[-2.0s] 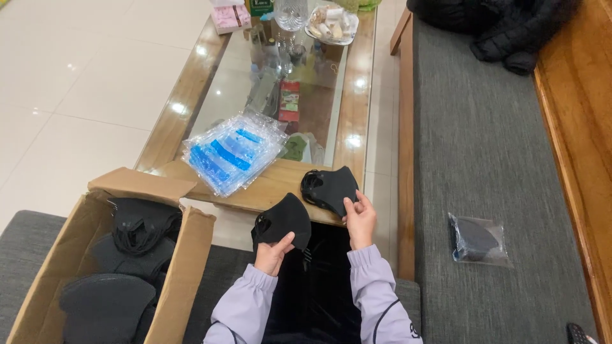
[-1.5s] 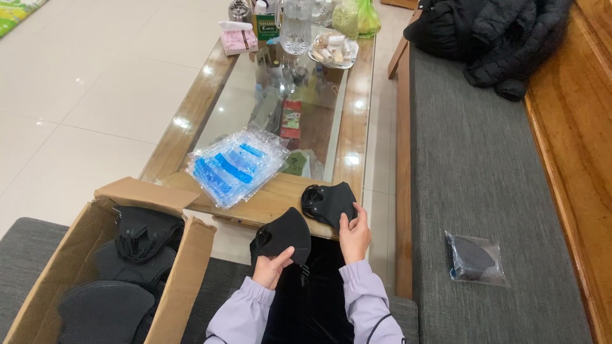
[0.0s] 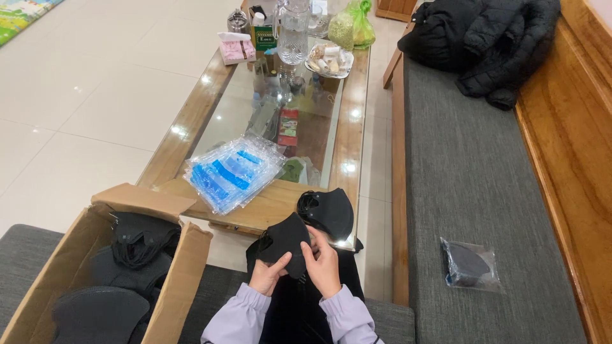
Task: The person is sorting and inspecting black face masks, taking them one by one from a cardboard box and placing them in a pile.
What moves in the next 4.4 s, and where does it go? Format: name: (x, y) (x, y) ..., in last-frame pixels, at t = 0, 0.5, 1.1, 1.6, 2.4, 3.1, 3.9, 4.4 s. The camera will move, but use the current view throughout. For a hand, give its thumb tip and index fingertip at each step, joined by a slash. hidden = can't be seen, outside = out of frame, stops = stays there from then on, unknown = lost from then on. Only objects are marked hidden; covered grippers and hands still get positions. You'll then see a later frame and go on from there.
black face mask: (286, 244) (286, 250) (281, 239) (295, 231) (325, 210) stops
right hand: (304, 243)/(304, 228) (303, 233)/(303, 219) (295, 247)/(298, 234) (314, 235)/(316, 233) (337, 223)/(347, 209) (337, 222)/(343, 211) (300, 244)/(304, 224) (303, 236)/(297, 232)

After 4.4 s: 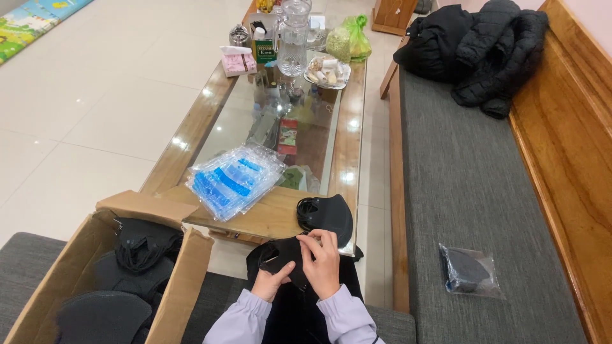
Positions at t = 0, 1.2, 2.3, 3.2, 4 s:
black face mask: (285, 258) (284, 247) (326, 217) stops
right hand: (304, 240)/(298, 236) (303, 252)/(298, 248) (336, 227)/(347, 214) (315, 237)/(318, 224) (301, 244)/(300, 226)

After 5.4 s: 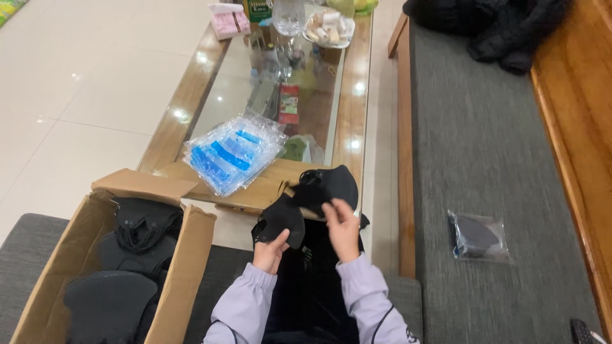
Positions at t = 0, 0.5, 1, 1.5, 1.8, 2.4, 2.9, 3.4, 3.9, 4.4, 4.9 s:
small bunch of black face masks: (280, 223) (280, 223) (281, 222) (285, 221) (286, 221) (284, 222) (286, 223) (289, 225) (288, 233) (286, 228) (285, 224)
black face mask: (310, 197) (330, 187) stops
left hand: (290, 228)/(282, 217) (289, 229)/(282, 218) (289, 230)/(285, 217) (292, 230)/(288, 216) (292, 229)/(289, 216) (291, 231)/(289, 219) stops
right hand: (325, 206)/(329, 201) (345, 199)/(353, 192) (327, 197)/(333, 178) (324, 199)/(330, 181) (324, 199)/(330, 180) (325, 200)/(331, 182) (323, 201)/(332, 179) (303, 217)/(304, 198) (304, 214)/(302, 213) (296, 226)/(299, 216) (304, 224)/(306, 216)

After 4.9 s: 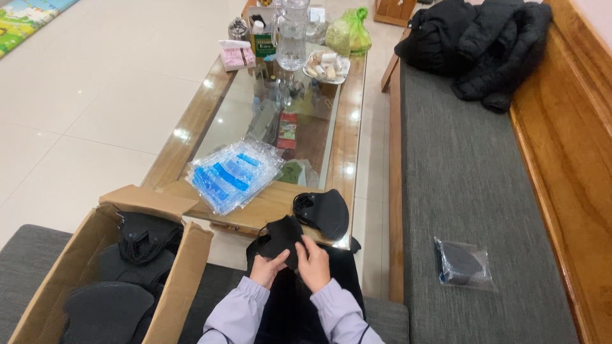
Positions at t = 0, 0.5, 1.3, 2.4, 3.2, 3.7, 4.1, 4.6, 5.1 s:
small bunch of black face masks: (279, 243) (274, 244) (275, 240) (280, 237) (327, 217) hidden hidden hidden hidden
black face mask: (282, 237) (322, 216) (325, 215) (325, 213) hidden hidden hidden hidden hidden
left hand: (289, 252)/(287, 242) (282, 251)/(274, 239) (280, 247)/(280, 237) (288, 245)/(284, 242) (291, 246)/(291, 241) (289, 244)/(290, 240) (296, 236)/(296, 233) (312, 220)/(314, 196) (311, 222)/(322, 197)
right hand: (298, 244)/(300, 236) (332, 227)/(338, 222) (337, 221)/(346, 212) (305, 235)/(307, 230) (341, 227)/(346, 221) (335, 221)/(354, 206) (328, 223)/(350, 209) (321, 224)/(331, 211) (327, 225)/(330, 209)

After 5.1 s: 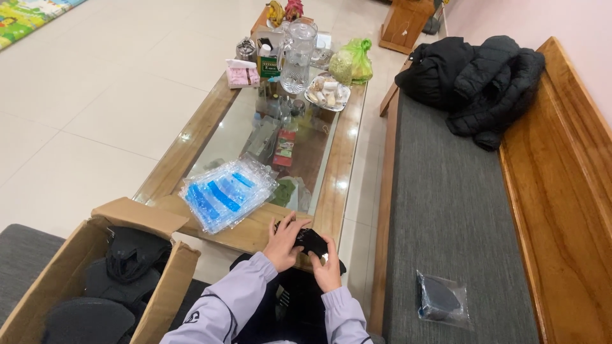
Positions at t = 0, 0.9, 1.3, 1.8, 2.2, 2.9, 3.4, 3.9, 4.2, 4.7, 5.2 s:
thick stack of black face masks: (307, 242) (311, 243) (310, 245) (311, 246) (312, 249) (313, 249) (313, 249) (307, 246) (296, 262) (294, 255) (318, 248)
left hand: (296, 247)/(309, 223) (299, 251)/(317, 236) (301, 254)/(313, 232) (298, 257)/(316, 236) (301, 256)/(316, 234) (297, 257)/(316, 233) (297, 257)/(318, 234) (305, 254)/(275, 222) (294, 248)/(293, 237) (280, 237)/(292, 239) (247, 215)/(243, 193)
right hand: (311, 251)/(316, 236) (318, 256)/(321, 237) (317, 257)/(318, 239) (316, 259)/(320, 240) (317, 261)/(322, 239) (318, 260)/(321, 241) (316, 258)/(318, 241) (311, 256)/(314, 247) (300, 264)/(303, 244) (295, 261)/(301, 248) (317, 250)/(323, 245)

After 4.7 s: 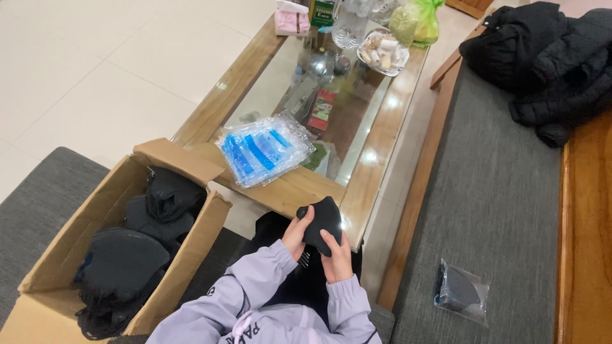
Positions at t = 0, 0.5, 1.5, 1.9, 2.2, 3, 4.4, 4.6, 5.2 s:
thick stack of black face masks: (321, 225) (345, 222) (354, 223) (357, 217) (344, 212) (339, 216) (317, 218) (316, 218) (330, 238)
clear plastic bag with blue stripes: (265, 150) (264, 152) (300, 196) (304, 198) (301, 200) (324, 203) (316, 218) (315, 218) (325, 236)
left hand: (311, 206)/(320, 208) (276, 175)/(275, 153) (300, 229)/(295, 209) (319, 207)/(308, 202) (316, 209)/(310, 208) (330, 230)/(330, 225) (319, 231)/(317, 219) (319, 231)/(317, 220) (280, 213)/(317, 216)
right hand: (322, 231)/(329, 219) (345, 223)/(351, 220) (355, 223)/(361, 222) (354, 219)/(366, 216) (342, 217)/(357, 211) (334, 214)/(344, 208) (329, 228)/(333, 219) (328, 227)/(333, 217) (347, 235)/(346, 223)

